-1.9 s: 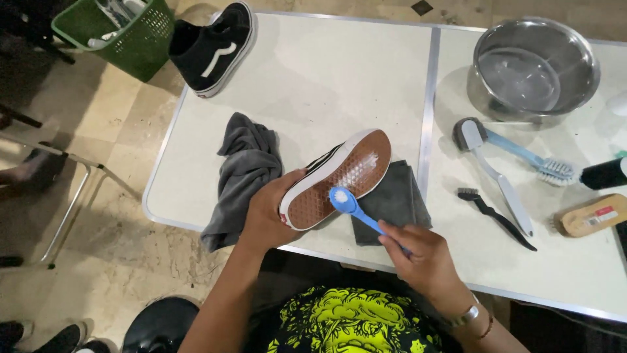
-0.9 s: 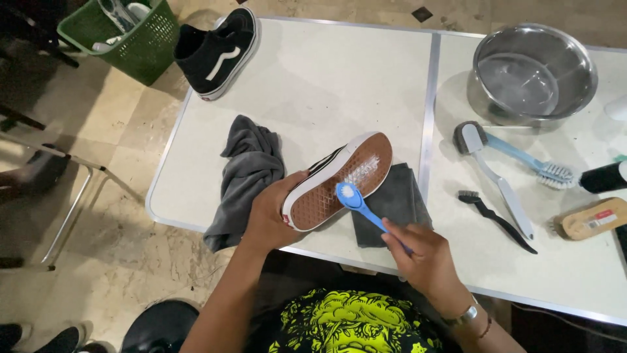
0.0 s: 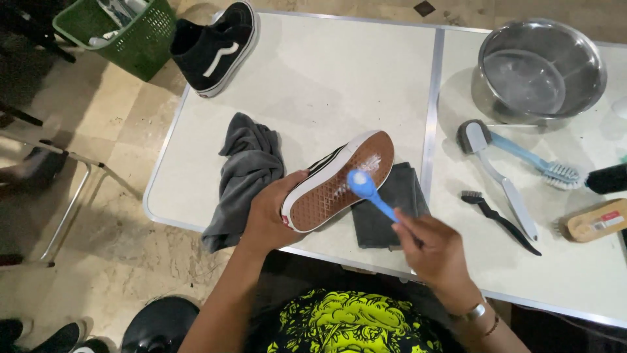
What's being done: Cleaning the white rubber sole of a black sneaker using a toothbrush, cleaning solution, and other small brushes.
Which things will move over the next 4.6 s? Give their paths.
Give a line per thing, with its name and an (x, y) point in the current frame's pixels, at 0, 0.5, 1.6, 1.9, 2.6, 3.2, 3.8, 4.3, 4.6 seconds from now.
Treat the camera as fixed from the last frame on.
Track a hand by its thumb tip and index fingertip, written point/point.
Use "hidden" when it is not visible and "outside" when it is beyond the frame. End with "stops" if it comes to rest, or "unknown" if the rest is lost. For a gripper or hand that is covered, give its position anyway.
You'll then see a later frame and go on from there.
blue scrub brush with round head: (384, 207) (394, 195) (388, 197) (386, 197) (383, 200) (401, 183) (376, 206) (378, 209) (372, 212)
right hand: (396, 226)/(394, 211) (405, 215)/(405, 200) (396, 217)/(395, 205) (395, 215)/(393, 203) (394, 219)/(392, 207) (407, 207)/(405, 194) (391, 223)/(390, 211) (394, 224)/(392, 211) (385, 228)/(382, 216)

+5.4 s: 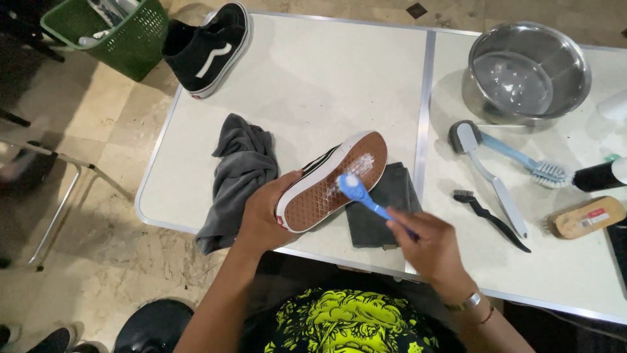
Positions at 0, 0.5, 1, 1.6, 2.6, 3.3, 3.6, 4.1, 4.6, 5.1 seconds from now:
blue scrub brush with round head: (375, 207) (390, 197) (376, 208) (371, 213) (386, 199) (374, 206) (383, 200) (368, 213) (378, 202) (362, 218)
right hand: (391, 223)/(389, 211) (396, 218)/(395, 204) (393, 223)/(391, 210) (389, 228)/(388, 212) (395, 220)/(393, 207) (384, 226)/(381, 215) (390, 221)/(391, 204) (386, 228)/(384, 214) (386, 221)/(384, 210) (379, 230)/(377, 219)

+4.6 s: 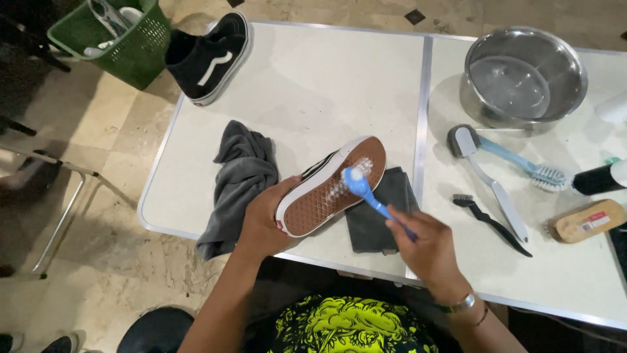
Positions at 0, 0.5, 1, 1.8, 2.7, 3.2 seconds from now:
blue scrub brush with round head: (377, 205) (361, 221) (376, 202) (387, 190) (360, 216) (378, 198)
right hand: (385, 224)/(383, 213) (378, 234)/(376, 222) (386, 223)/(386, 207) (394, 215)/(395, 198) (375, 232)/(371, 217) (388, 220)/(387, 205)

